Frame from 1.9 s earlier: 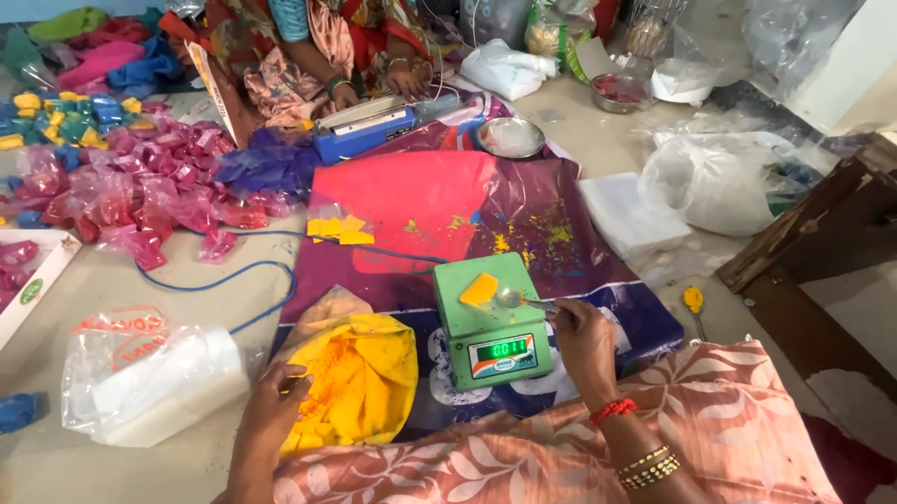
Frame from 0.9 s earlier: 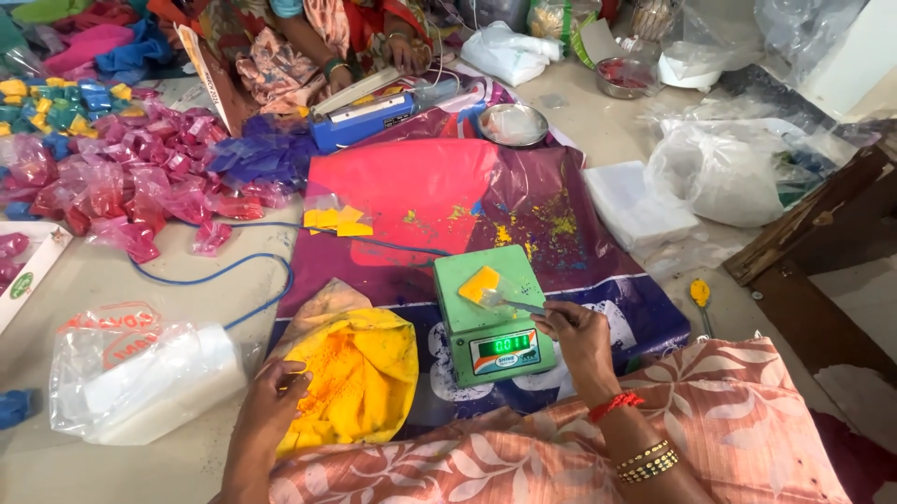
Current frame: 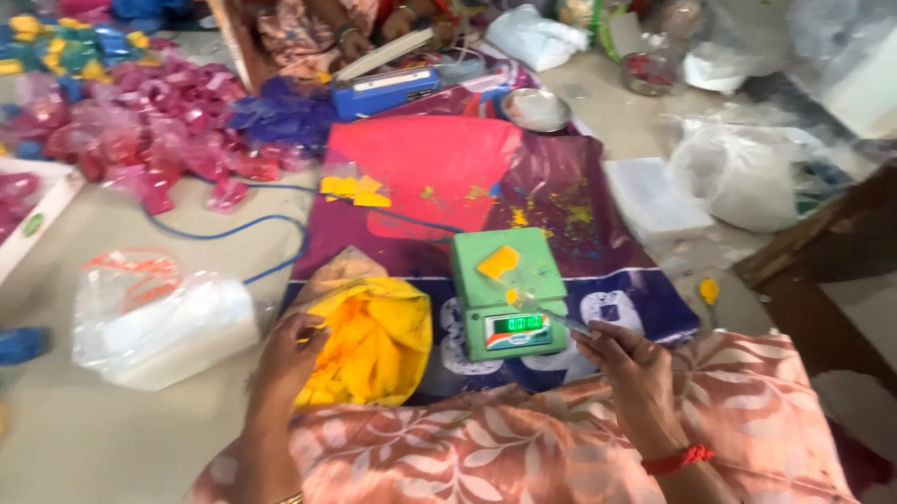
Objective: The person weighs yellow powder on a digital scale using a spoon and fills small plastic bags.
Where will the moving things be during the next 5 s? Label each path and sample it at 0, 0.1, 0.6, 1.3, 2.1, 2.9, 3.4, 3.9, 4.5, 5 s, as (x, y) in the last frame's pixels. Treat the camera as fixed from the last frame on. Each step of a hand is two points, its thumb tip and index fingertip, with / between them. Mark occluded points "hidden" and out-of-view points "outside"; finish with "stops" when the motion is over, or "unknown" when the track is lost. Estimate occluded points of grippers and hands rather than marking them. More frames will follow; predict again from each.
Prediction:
metal spoon: (547, 314) (493, 331) (365, 339) stops
small clear powder pouch: (499, 265) (499, 265) (499, 265) (501, 259) (419, 178) (439, 181) stops
left hand: (325, 333)/(320, 324) (333, 329)/(326, 320) (329, 328)/(319, 318) (329, 331)/(315, 317) (333, 331)/(324, 319) (427, 357)/(423, 343) (446, 384)/(445, 372) (459, 381)/(444, 370) (425, 352)/(421, 351) (431, 350)/(426, 348)
right hand: (596, 336)/(587, 327) (553, 345)/(540, 335) (434, 344)/(423, 324) (520, 254)/(516, 258) (421, 173)/(425, 156) (455, 478)/(449, 467) (442, 462)/(444, 458) (440, 451)/(447, 456) (488, 352)/(484, 322) (493, 348)/(486, 335)

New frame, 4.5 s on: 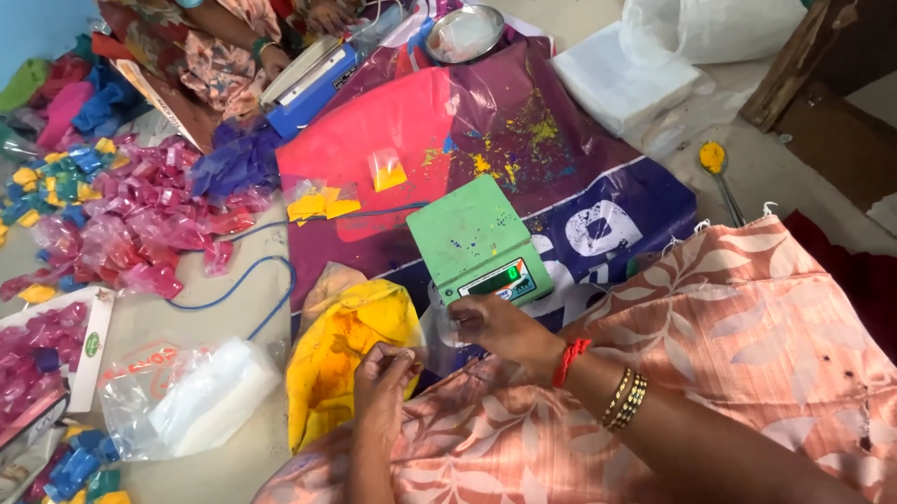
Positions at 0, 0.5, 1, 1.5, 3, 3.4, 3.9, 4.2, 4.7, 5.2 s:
metal spoon: (350, 350) (350, 350) (350, 350) (350, 350) (350, 350) (350, 350) (350, 350) (369, 370) (367, 363) (364, 355)
small clear powder pouch: (446, 326) (440, 340) (440, 340) (439, 352) (469, 342) (466, 334) (305, 336) (300, 348) stops
left hand: (407, 355)/(403, 356) (409, 353)/(404, 352) (446, 349)/(436, 329) (436, 357)/(437, 342) (483, 366)/(436, 301) (486, 353)/(452, 311) (320, 342)/(279, 333) (303, 361)/(266, 348) (302, 361)/(255, 348) (299, 364)/(258, 352)
right hand: (456, 340)/(451, 309) (459, 335)/(452, 324) (452, 360)/(453, 347) (456, 346)/(451, 340) (464, 349)/(471, 328) (457, 340)/(465, 351) (393, 387)/(391, 377) (372, 382)/(377, 359) (367, 356)/(365, 348) (376, 353)/(361, 344)

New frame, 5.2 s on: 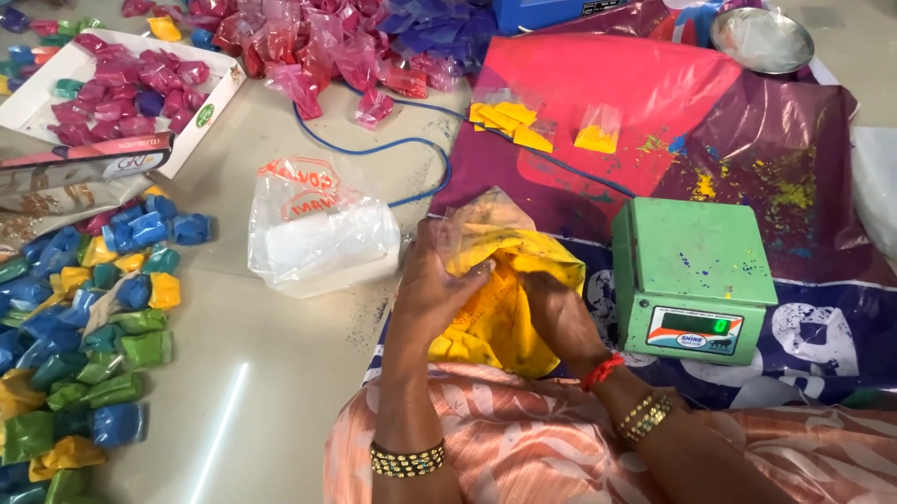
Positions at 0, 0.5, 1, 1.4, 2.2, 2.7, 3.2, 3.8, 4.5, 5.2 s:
metal spoon: (516, 288) (524, 281) (502, 303) (516, 292) (558, 238) (520, 290) (520, 290) (520, 290) hidden hidden
small clear powder pouch: (447, 239) (448, 243) (449, 247) (451, 266) (462, 260) (479, 263) (505, 263) (507, 265) (543, 270) (538, 265)
left hand: (490, 268)/(448, 230) (489, 272)/(445, 233) (482, 273)/(442, 230) (480, 292)/(434, 246) (484, 293)/(448, 241) (498, 298)/(455, 244) (528, 301)/(492, 241) (512, 264)/(501, 249) (550, 281)/(553, 255) (557, 297)/(541, 253)
right hand: (531, 294)/(520, 277) (534, 289)/(529, 275) (516, 309)/(505, 299) (531, 293)/(523, 287) (592, 229)/(581, 226) (550, 266)/(553, 243) (533, 268)/(529, 254) (533, 271)/(534, 264) (543, 289)/(544, 278) (546, 282)/(546, 284)

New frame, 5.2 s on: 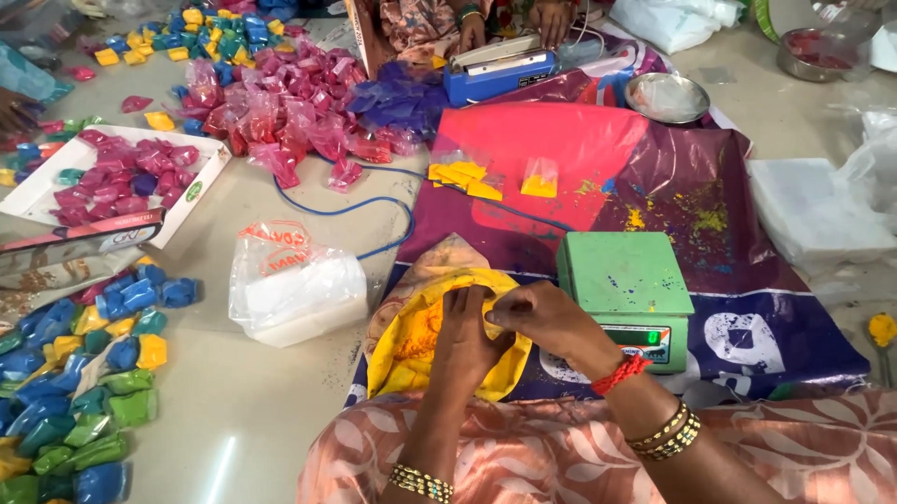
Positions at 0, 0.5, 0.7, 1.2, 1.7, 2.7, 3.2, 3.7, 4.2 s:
metal spoon: hidden (479, 325) (477, 330) (470, 334) (484, 313) (501, 280) (491, 298) (482, 314) (477, 333)
small clear powder pouch: (489, 305) (409, 287) (404, 294) (407, 297) (416, 310) (443, 305) (439, 301) (427, 305) (463, 308)
left hand: (510, 333)/(490, 294) (444, 296)/(414, 279) (441, 302)/(411, 284) (441, 307)/(408, 284) (443, 326)/(417, 306) (461, 335)/(428, 297) (459, 321)/(413, 282) (449, 306)/(425, 276) (476, 326)/(464, 289)
right hand: (495, 319)/(498, 322) (497, 329)/(501, 317) (496, 339)/(500, 323) (489, 333)/(480, 326) (516, 308)/(509, 303) (534, 265)/(524, 265) (476, 312)/(448, 290) (513, 307)/(508, 296) (502, 297)/(495, 264)

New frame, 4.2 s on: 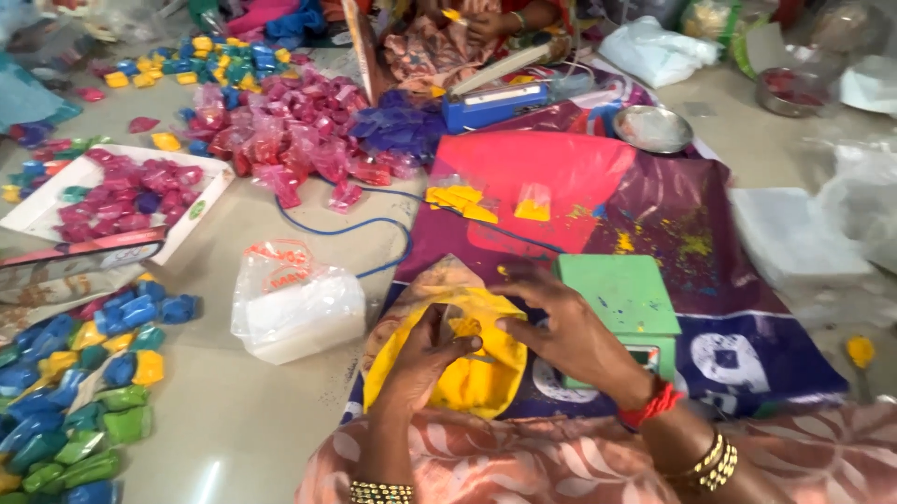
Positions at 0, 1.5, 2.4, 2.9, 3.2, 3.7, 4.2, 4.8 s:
small clear powder pouch: (464, 326) (657, 288) (657, 288) (654, 288) (650, 289) (643, 281) stops
left hand: (478, 343)/(466, 308) (457, 352)/(443, 342) (443, 353)/(435, 335) (460, 350)/(450, 336) (466, 350)/(454, 337) (467, 352)/(457, 338) (450, 332)/(439, 325) (415, 307)/(413, 309)
right hand: (504, 315)/(498, 284) (761, 274)/(762, 256) (709, 308)/(708, 284) (674, 284)/(666, 274) (661, 280)/(652, 272) (657, 281)/(654, 268) (665, 286)/(664, 271) (499, 354)/(494, 346)

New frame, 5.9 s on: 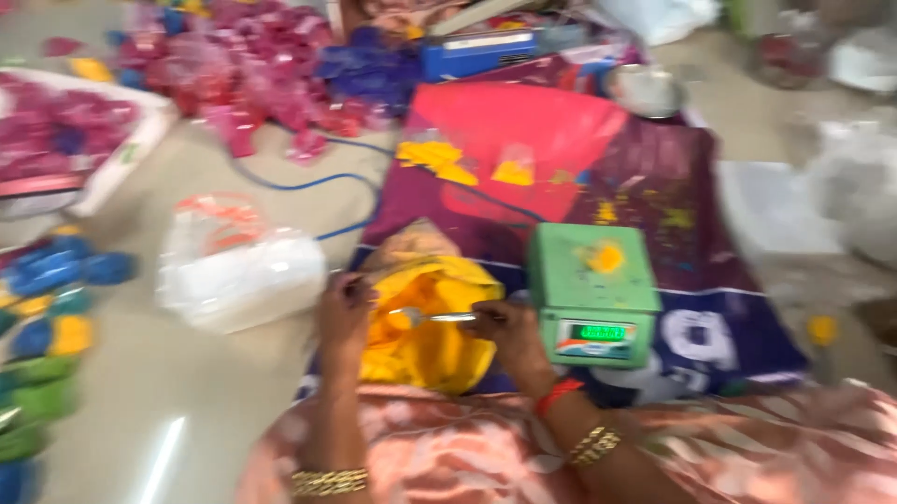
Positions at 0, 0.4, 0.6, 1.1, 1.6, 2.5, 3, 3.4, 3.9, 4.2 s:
metal spoon: (437, 318) (567, 315) (652, 293) (649, 265) (652, 265) (657, 264) (656, 265) (654, 267) (672, 264) (601, 281)
right hand: (476, 318)/(473, 310) (633, 338)/(621, 325) (708, 325)/(696, 315) (684, 285)/(680, 277) (673, 288)/(675, 275) (673, 289)/(670, 272) (678, 291)/(678, 275) (671, 296)/(668, 276) (718, 296)/(709, 285) (647, 311)/(645, 296)

